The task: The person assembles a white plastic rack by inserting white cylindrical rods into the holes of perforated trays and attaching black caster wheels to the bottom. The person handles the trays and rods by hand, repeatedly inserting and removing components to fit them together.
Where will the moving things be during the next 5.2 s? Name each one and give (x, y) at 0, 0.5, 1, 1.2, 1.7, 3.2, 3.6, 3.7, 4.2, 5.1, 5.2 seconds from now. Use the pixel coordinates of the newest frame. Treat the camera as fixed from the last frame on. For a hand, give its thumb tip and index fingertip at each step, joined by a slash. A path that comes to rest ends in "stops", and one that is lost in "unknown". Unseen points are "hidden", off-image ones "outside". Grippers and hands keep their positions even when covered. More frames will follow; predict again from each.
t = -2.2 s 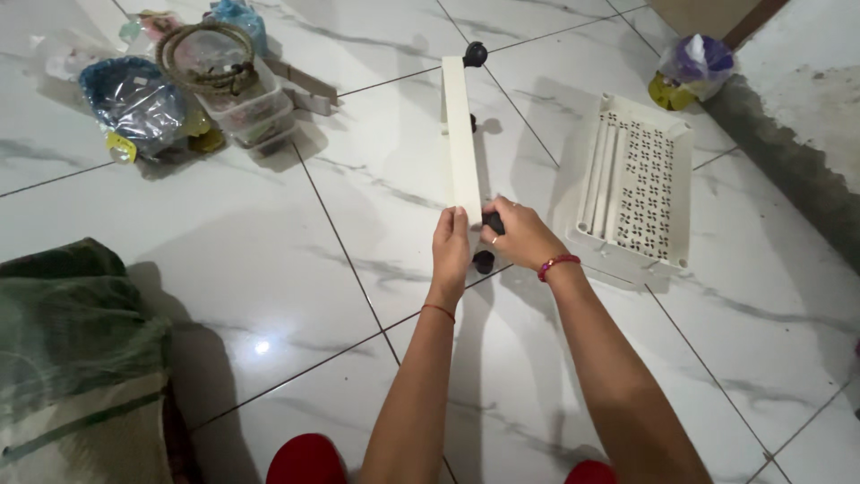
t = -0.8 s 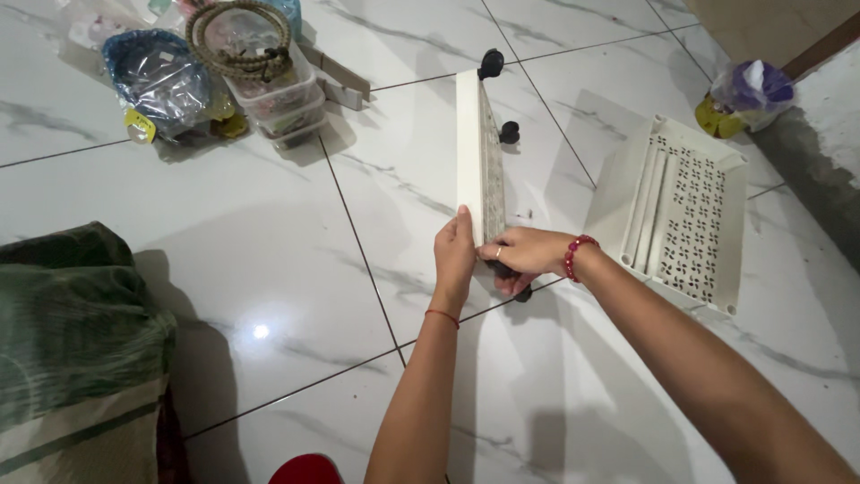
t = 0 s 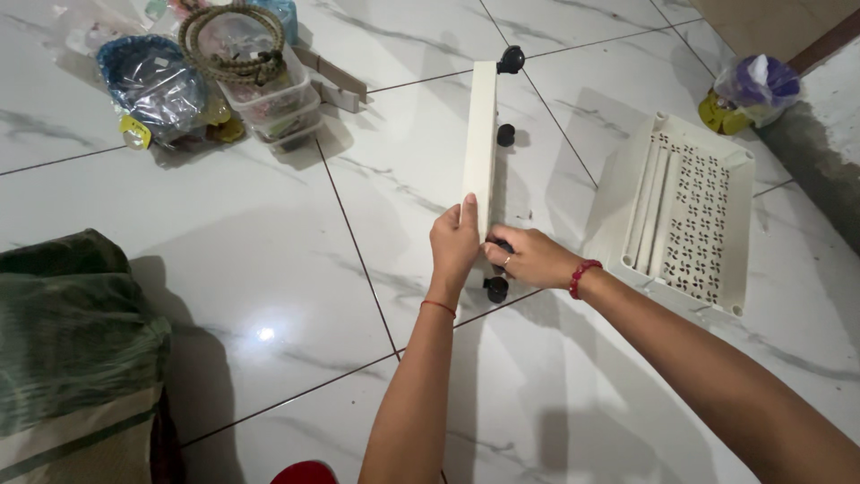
white perforated tray: (481, 161) (482, 162) (488, 161) (487, 160) (488, 160) (506, 161) (516, 166) (517, 166) stops
black caster wheel: (501, 250) (504, 251) (505, 248) (500, 247) (501, 249) (517, 258) (523, 267) (525, 259) stops
black caster wheel: (496, 289) (501, 288) (495, 288) (497, 288) (499, 289) (502, 285) (492, 290) (495, 289) (502, 292) (515, 298) (516, 299)
left hand: (470, 197)/(472, 223) (473, 198)/(479, 224) (481, 202)/(486, 228) (488, 197)/(479, 225) (486, 196)/(479, 228) (499, 196)/(494, 225) (504, 200)/(494, 230) (507, 202)/(497, 231) (507, 203)/(499, 231) (495, 201)/(495, 229) (494, 202)/(500, 225)
right hand: (486, 250)/(492, 257) (494, 254)/(498, 256) (497, 258)/(510, 251) (493, 261)/(504, 248) (495, 257)/(512, 251) (511, 240)/(514, 250) (508, 252)/(509, 262) (510, 251)/(511, 262) (514, 262)/(523, 261) (500, 247)/(502, 256) (500, 249)/(502, 256)

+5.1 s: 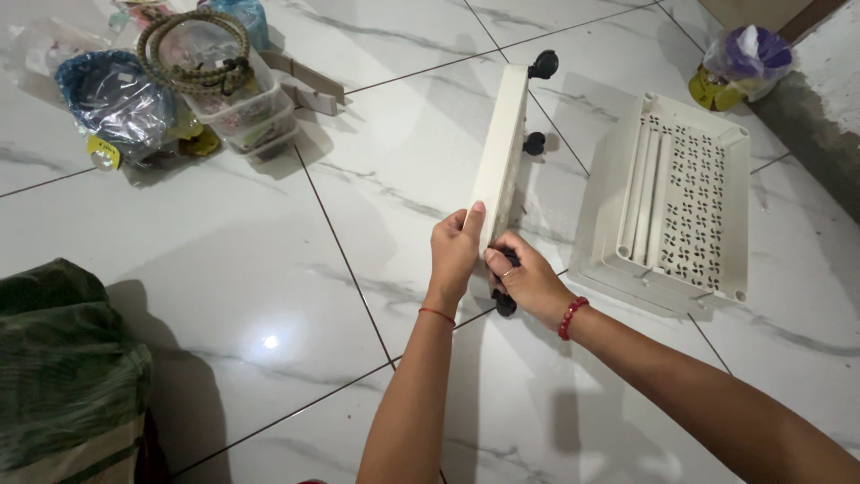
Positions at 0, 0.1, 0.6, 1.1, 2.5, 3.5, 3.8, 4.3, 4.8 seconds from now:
white perforated tray: (503, 165) (505, 164) (506, 169) (507, 171) (518, 172) (520, 184) (509, 176) (516, 176) (508, 188)
black caster wheel: (508, 258) (508, 257) (500, 258) (503, 263) (503, 267) (495, 265) (507, 254) (496, 259) (527, 224)
black caster wheel: (505, 304) (506, 304) (511, 309) (514, 307) (506, 314) (521, 319) (510, 311) (500, 313) (537, 316)
left hand: (478, 203)/(480, 233) (477, 205)/(485, 228) (476, 206)/(484, 227) (475, 208)/(486, 227) (484, 211)/(493, 228) (474, 216)/(485, 232) (473, 211)/(487, 223) (476, 204)/(488, 217) (479, 225)/(489, 233)
right hand: (486, 252)/(489, 261) (486, 254)/(490, 261) (484, 260)/(492, 254) (484, 256)/(496, 268) (483, 271)/(499, 262) (482, 274)/(492, 255) (482, 265)/(493, 265) (486, 268)/(495, 250) (505, 236)/(524, 206)

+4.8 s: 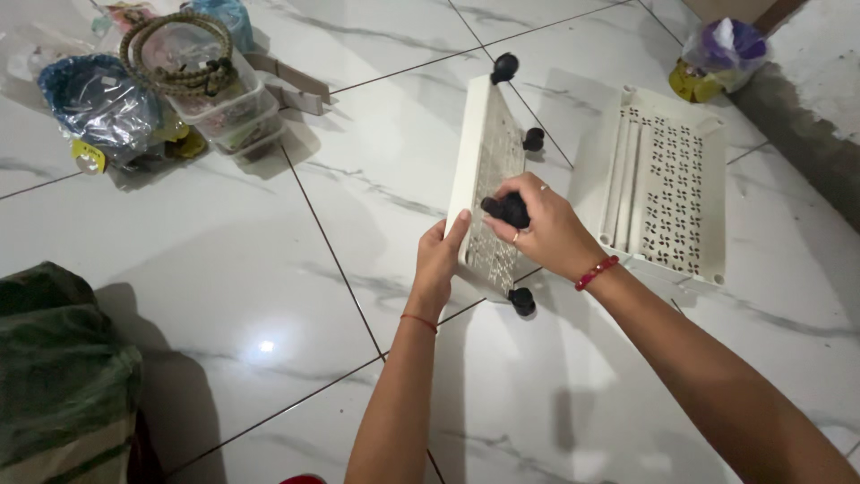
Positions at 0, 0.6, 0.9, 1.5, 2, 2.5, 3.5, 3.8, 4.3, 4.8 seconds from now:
white perforated tray: (490, 177) (494, 206) (492, 215) (487, 212) (490, 206) (491, 205) (483, 203) (484, 195) (476, 186) (473, 178)
black caster wheel: (508, 210) (546, 200) (577, 201) (643, 219) (649, 231) (648, 237) stops
black caster wheel: (523, 301) (566, 290) (561, 293) (561, 289) (558, 285) (555, 287) (545, 278) (536, 271) (524, 251) (532, 232)
left hand: (463, 214)/(474, 222) (475, 250)/(469, 260) (465, 261)/(453, 259) (463, 261)/(440, 255) (463, 257)/(443, 244) (462, 255)/(439, 240) (432, 237)/(414, 233) (401, 231)/(426, 223) (477, 236)/(473, 225) (482, 215)/(476, 204)
right hand: (487, 222)/(504, 193) (526, 207)/(538, 191) (564, 205)/(570, 197) (627, 219)/(650, 208) (639, 231)/(657, 225) (641, 235)/(664, 225) (534, 289)/(539, 266) (521, 279)/(534, 263) (502, 257)/(523, 242) (515, 237)/(520, 239)

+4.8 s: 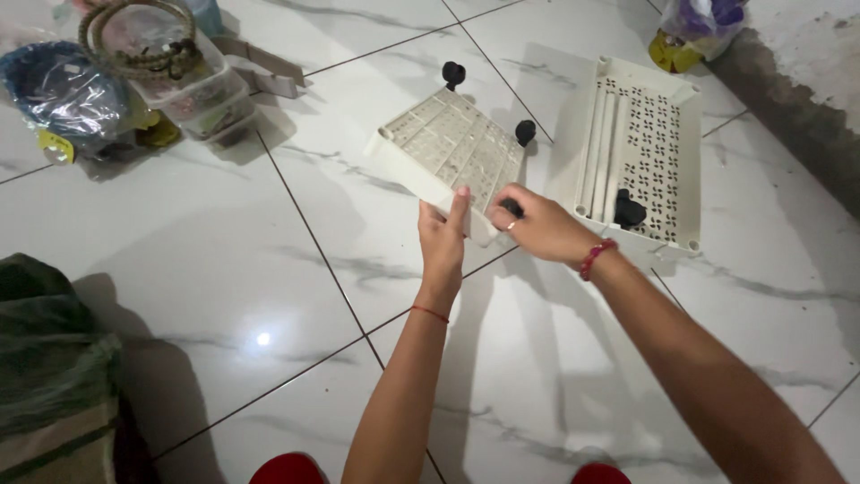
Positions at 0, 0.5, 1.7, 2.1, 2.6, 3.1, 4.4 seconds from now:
white perforated tray: (449, 156) (447, 129) (449, 126) (446, 125) (449, 124) (456, 135) (452, 140)
black caster wheel: (511, 208) (500, 214) (478, 218) (473, 215) (473, 221) (470, 222) (460, 225)
left hand: (458, 192)/(454, 183) (446, 172)/(461, 170) (428, 160)/(457, 189) (422, 156)/(452, 189) (426, 153)/(450, 192) (424, 156)/(449, 193) (429, 165)/(445, 180)
right hand: (493, 214)/(499, 216) (486, 227)/(475, 209) (460, 219)/(467, 230) (454, 218)/(464, 226) (459, 223)/(474, 219) (456, 229)/(469, 221) (449, 236)/(458, 224)

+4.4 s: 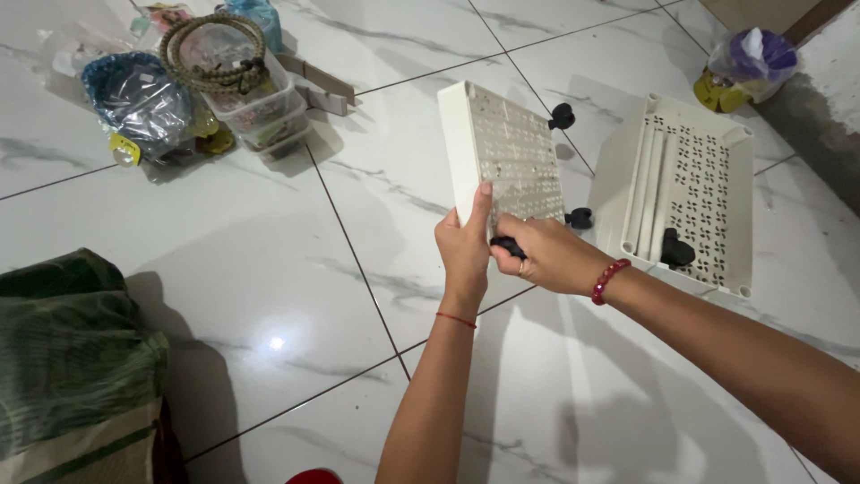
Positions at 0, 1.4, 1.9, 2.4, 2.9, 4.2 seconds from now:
white perforated tray: (505, 164) (494, 159) (490, 165) (477, 181) (472, 192) (476, 208)
black caster wheel: (508, 246) (492, 223) (480, 235) (469, 255) (510, 232) (512, 233)
left hand: (482, 187)/(494, 202) (472, 175)/(476, 183) (462, 182)/(469, 188) (443, 199)/(448, 207) (432, 213)/(437, 212) (426, 266)/(407, 250)
right hand: (497, 256)/(505, 245) (485, 237)/(495, 216) (478, 246)/(486, 237) (474, 273)/(480, 249) (492, 249)/(503, 222) (490, 240)/(503, 222)

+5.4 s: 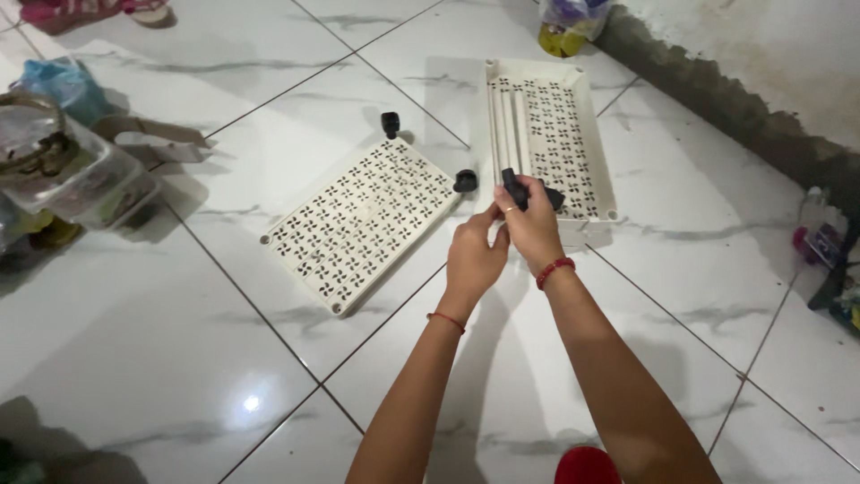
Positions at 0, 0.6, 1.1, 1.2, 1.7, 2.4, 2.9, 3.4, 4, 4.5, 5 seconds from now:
white perforated tray: (363, 222) (363, 222) (363, 222) (363, 222) (363, 222) (363, 222) (363, 222) (362, 221) (349, 234) (350, 236) (342, 235)
black caster wheel: (516, 188) (564, 165) (549, 173) stops
left hand: (506, 230)/(501, 201) (528, 248)/(533, 209) (526, 242)/(540, 206) (527, 242)/(541, 207) (532, 243)/(539, 204) (456, 253)/(447, 222) (452, 246)/(443, 214) (442, 248)/(439, 214) (436, 266)/(430, 232) (413, 292)/(415, 271) (388, 297)/(372, 282)
right hand: (497, 188)/(509, 179) (552, 172)/(576, 150) (541, 177)/(562, 153) (537, 181)/(559, 157) (533, 186)/(560, 155) (456, 197)/(461, 167) (448, 201)/(455, 171) (452, 200)/(453, 172) (441, 232)/(451, 212) (438, 262)/(447, 252) (421, 282)/(432, 275)

